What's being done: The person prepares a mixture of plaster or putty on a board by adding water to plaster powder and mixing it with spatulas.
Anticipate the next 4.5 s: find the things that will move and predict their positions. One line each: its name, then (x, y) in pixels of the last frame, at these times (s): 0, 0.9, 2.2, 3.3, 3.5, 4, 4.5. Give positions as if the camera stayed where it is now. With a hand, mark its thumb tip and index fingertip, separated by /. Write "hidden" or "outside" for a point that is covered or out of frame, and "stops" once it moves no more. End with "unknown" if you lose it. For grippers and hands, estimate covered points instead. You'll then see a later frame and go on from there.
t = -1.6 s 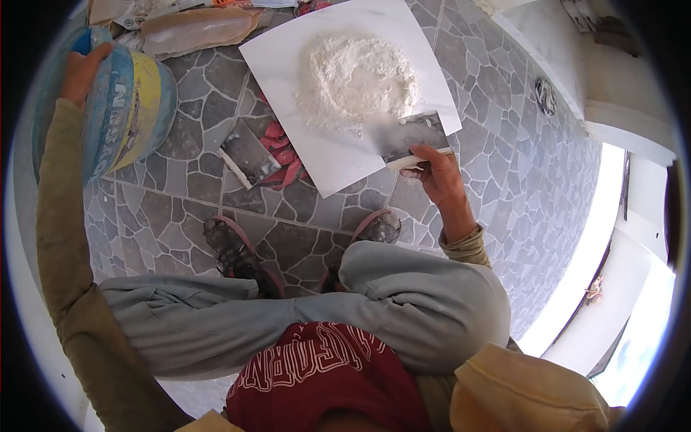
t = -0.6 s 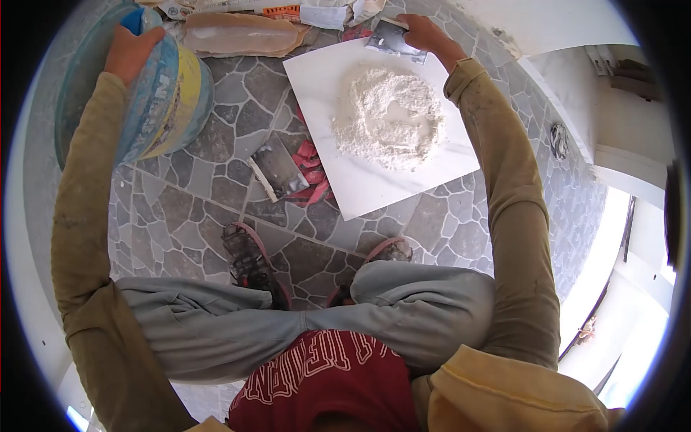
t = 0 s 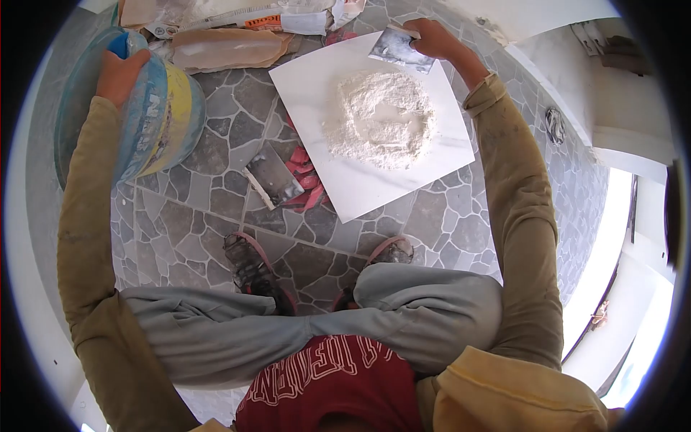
metal scraper with pale handle: (402, 49) (337, 50) (317, 59) (339, 167) (353, 165) (395, 98) (427, 74)
left hand: (148, 50)/(129, 51) (147, 53)/(124, 52) (147, 51)/(140, 55) (147, 51)/(141, 56) (147, 48)/(143, 55) (143, 47)/(136, 47) (144, 51)/(127, 49)
right hand: (417, 40)/(402, 23) (346, 36)/(334, 33) (325, 40)/(319, 39) (316, 159)/(319, 158) (330, 150)/(336, 150) (415, 83)/(407, 79) (435, 71)/(435, 59)

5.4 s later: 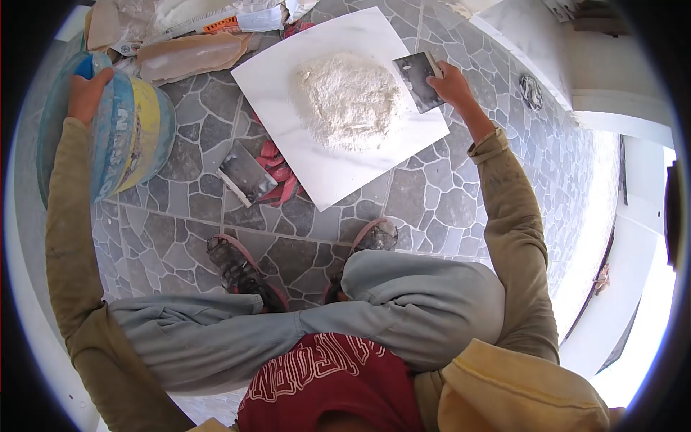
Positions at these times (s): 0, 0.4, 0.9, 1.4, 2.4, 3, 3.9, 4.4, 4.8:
metal scraper with pale handle: (419, 81) (399, 73) (369, 67) (326, 76) (361, 90) (353, 73) (380, 89) (373, 100) (376, 92)
right hand: (430, 77)/(434, 69) (410, 76)/(413, 65) (389, 60)/(379, 55) (351, 68)/(337, 69) (383, 84)/(372, 86) (382, 63)/(365, 63) (405, 87)/(389, 80) (398, 103)/(383, 96) (403, 87)/(387, 82)

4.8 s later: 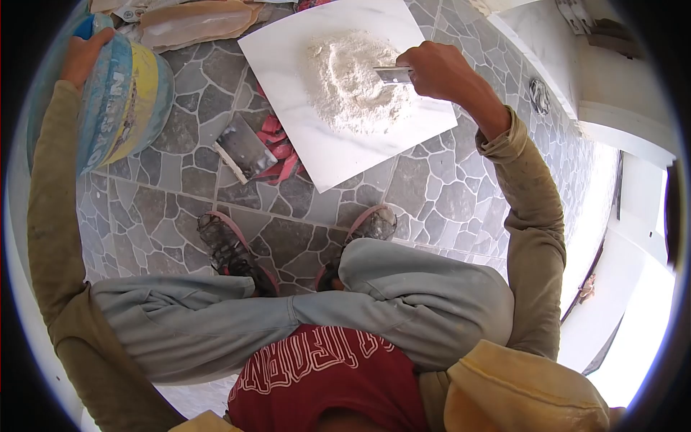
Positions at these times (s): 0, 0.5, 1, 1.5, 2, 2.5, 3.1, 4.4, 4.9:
metal scraper with pale handle: (393, 75) (392, 56) (455, 84) (460, 68) (449, 68) (456, 98) (452, 80) (392, 55) (376, 43)
small blue plastic cup: (84, 29) (79, 59) (80, 81) (82, 98) outside (372, 65) (371, 54) (86, 106) hidden
left hand: (110, 31)/(107, 40) (72, 39)/(87, 37) (121, 86)/(123, 72) (82, 77)/(97, 77) unknown
right hand: (422, 72)/(405, 66) (420, 55)/(405, 50) (472, 92)/(472, 80) (476, 70)/(477, 64) (460, 64)/(457, 57) (468, 96)/(469, 89) (461, 75)/(468, 67) (422, 57)/(408, 44) (407, 51)/(394, 38)

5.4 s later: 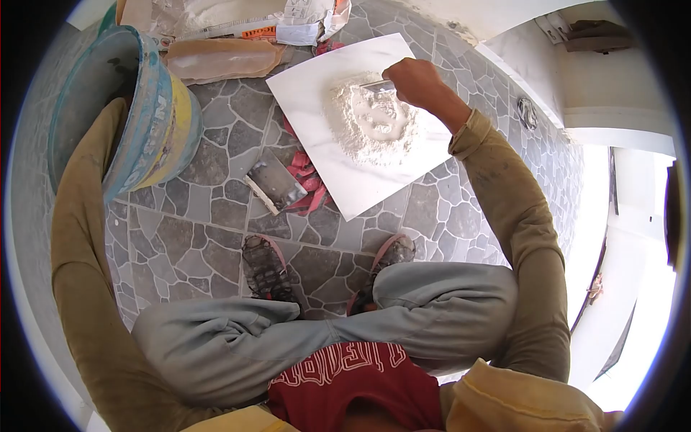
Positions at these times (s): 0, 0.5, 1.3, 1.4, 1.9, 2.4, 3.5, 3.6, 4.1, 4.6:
metal scraper with pale handle: (378, 86) (368, 87) (393, 96) (392, 96) (377, 94) (373, 91) (420, 89) (425, 94) (441, 105) (435, 107)
small blue plastic cup: hidden hidden (101, 107) (91, 103) (88, 86) (84, 89) (350, 31) (382, 71) (410, 93) (408, 85)
left hand: (147, 103)/(144, 104) (147, 101)/(145, 101) (97, 88)/(115, 87) (81, 90)/(104, 84) (73, 87)/(106, 64) (66, 86)/(98, 69) outside/(381, 19) (422, 60)/(393, 60) (428, 109)/(419, 90) (430, 96)/(416, 79)
right hand: (402, 82)/(389, 78) (395, 80)/(380, 79) (417, 92)/(416, 95) (413, 90)/(413, 93) (395, 85)/(398, 90) (391, 82)/(394, 85) (430, 92)/(426, 82) (434, 96)/(429, 86) (447, 105)/(443, 95) (441, 105)/(434, 92)

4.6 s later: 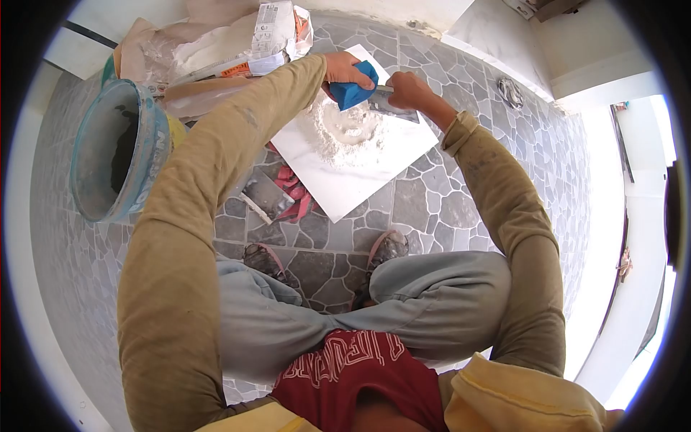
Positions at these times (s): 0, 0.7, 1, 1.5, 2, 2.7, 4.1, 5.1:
metal scraper with pale handle: (392, 102) (353, 93) (347, 87) (334, 85) (351, 89) (360, 94) (339, 101) (336, 116)
small blue plastic cup: (354, 86) (246, 53) (214, 53) (190, 60) (205, 74) (220, 75) (229, 76) (240, 76)
left hand: (372, 90)/(364, 80) (256, 34)/(259, 43) (222, 35)/(224, 44) (197, 44)/(198, 50) (215, 56)/(213, 61) (234, 60)/(231, 65) (240, 60)/(238, 63) (258, 64)/(257, 65)
right hand: (396, 98)/(388, 88) (371, 88)/(366, 86) (364, 81)/(358, 79) (354, 86)/(346, 79) (367, 87)/(360, 80) (370, 98)/(364, 90) (358, 99)/(351, 93) (348, 117)/(348, 109)

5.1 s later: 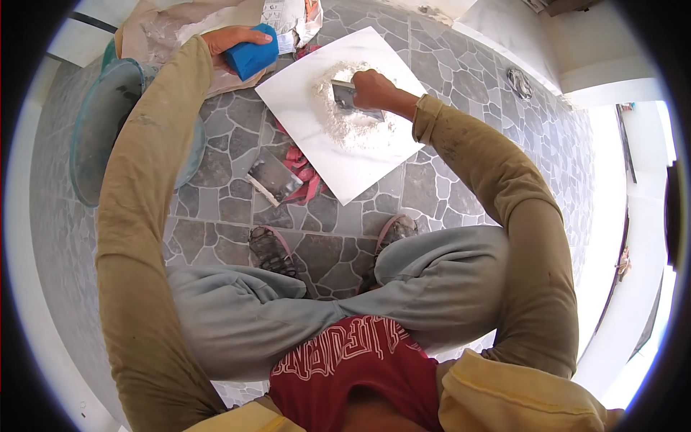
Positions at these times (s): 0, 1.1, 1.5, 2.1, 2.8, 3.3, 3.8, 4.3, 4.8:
metal scraper with pale handle: (349, 96) (377, 107) (366, 90) (372, 77) (380, 75) (388, 75) (371, 81) (361, 87) (375, 68)
small blue plastic cup: (252, 52) (246, 55) (250, 54) (264, 51) (109, 71) hidden hidden hidden hidden
left hand: (272, 39)/(268, 42) (264, 42)/(259, 45) (269, 42)/(264, 43) (284, 41)/(280, 40) (106, 48)/(116, 50) (132, 111)/(130, 109) (130, 105)/(124, 109) (143, 114)/(145, 114) (153, 114)/(156, 116)
right hand: (361, 98)/(361, 90) (396, 89)/(382, 88) (385, 81)/(375, 80) (389, 82)/(386, 74) (391, 73)/(385, 66) (396, 74)/(396, 65) (391, 86)/(383, 80) (380, 88)/(374, 84) (388, 71)/(383, 65)

